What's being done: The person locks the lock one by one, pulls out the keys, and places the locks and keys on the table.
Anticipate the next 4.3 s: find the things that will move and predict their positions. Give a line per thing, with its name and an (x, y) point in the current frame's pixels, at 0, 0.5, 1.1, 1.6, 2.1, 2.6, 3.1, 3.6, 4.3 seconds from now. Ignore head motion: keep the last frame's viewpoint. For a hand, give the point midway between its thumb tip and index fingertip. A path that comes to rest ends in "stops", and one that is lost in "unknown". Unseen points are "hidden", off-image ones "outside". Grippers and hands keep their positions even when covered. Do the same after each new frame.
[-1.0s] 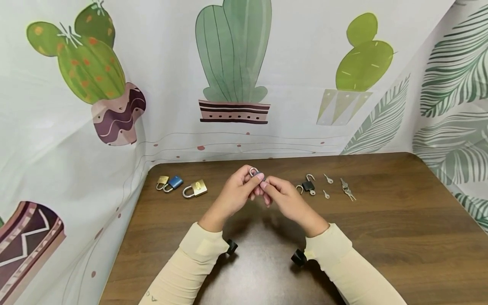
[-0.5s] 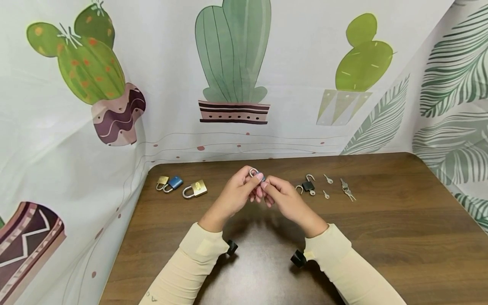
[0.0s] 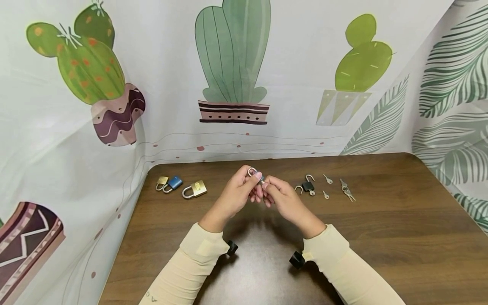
small blue padlock: (255, 175) (255, 174) (251, 170) (248, 167) (245, 164) (235, 164) (224, 165) (211, 169) (193, 180)
small silver key: (263, 183) (262, 182) (261, 178) (263, 176) (266, 173) (276, 176) (285, 178) (294, 180) (315, 188)
left hand: (254, 177) (253, 175) (250, 172) (247, 168) (243, 165) (233, 165) (221, 164) (208, 169) (190, 181)
right hand: (259, 190) (260, 190) (257, 188) (255, 185) (258, 181) (262, 182) (272, 184) (284, 185) (304, 189)

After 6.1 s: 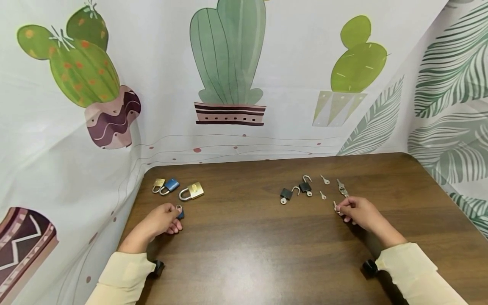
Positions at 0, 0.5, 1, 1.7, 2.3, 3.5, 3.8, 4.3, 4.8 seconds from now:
left hand: (176, 213) (178, 214) (177, 215) (178, 214) (177, 215) (178, 215) (178, 216) (177, 212) (190, 203)
right hand: (332, 209) (332, 209) (332, 209) (332, 208) (328, 197) (288, 193) (284, 192) (279, 192) (278, 192)

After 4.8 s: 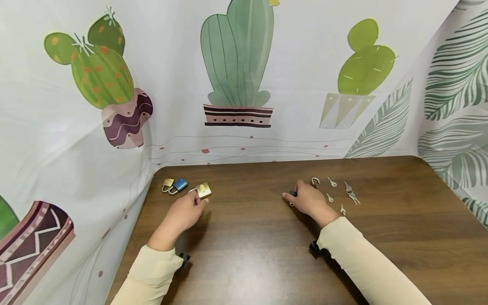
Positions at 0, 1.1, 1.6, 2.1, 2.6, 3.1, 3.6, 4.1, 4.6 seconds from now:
black padlock: (292, 194) (284, 188) (275, 187) (268, 193) (269, 195) (275, 189) (271, 188) (268, 191) (266, 193)
silver key: hidden (284, 199) (277, 198) (271, 204) (274, 205) (282, 198) (279, 198) (276, 200) (275, 201)
left hand: (198, 202) (224, 192) (240, 186) (255, 180) (259, 188) (258, 187) (253, 185) stops
right hand: (284, 193) (277, 187) (268, 185) (260, 189) (261, 189) (270, 183) (267, 182) (264, 190) (263, 193)

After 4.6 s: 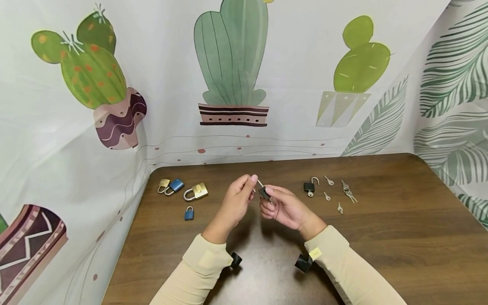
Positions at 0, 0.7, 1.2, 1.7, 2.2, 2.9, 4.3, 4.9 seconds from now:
black padlock: (263, 192) (257, 190) (257, 191) (257, 190) (258, 190) (252, 187) (257, 188) (253, 186)
silver key: (271, 201) hidden hidden hidden hidden hidden hidden (262, 193)
right hand: (259, 193) (253, 192) (253, 192) (253, 192) (252, 192) (250, 198) (260, 198) (262, 199)

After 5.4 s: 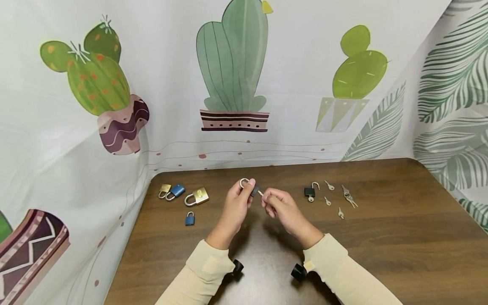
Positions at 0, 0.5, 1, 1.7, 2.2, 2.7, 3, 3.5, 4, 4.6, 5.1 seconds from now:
black padlock: (252, 188) (247, 184) (234, 178) (206, 183) (187, 196) (178, 203) (175, 211) (176, 216) (178, 215) stops
silver key: (261, 194) (262, 187) (268, 186) (287, 189) (304, 199) (313, 208) (318, 215) (318, 219) stops
left hand: (246, 186) (241, 182) (229, 175) (202, 180) (186, 192) (177, 203) (175, 210) (174, 216) stops
right hand: (259, 202) (256, 194) (259, 186) (278, 191) (298, 199) (310, 211) (316, 217) (316, 222) stops

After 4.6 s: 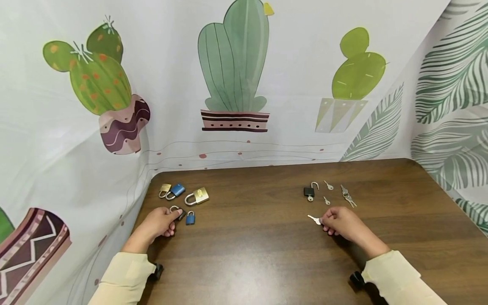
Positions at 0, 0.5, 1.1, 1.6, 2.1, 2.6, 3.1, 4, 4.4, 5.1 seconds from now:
black padlock with key: (309, 191) (309, 191) (309, 191) (309, 191) (308, 191) (308, 190) (307, 188) (303, 184) (297, 182) (279, 188)
left hand: (174, 216) (174, 216) (174, 215) (173, 214) (173, 213) (172, 211) (173, 211) (175, 196) (192, 191) (224, 186)
right hand: (316, 221) (316, 221) (312, 216) (309, 195) (305, 191) (302, 189) (302, 188) (297, 184) (290, 183) (271, 186)

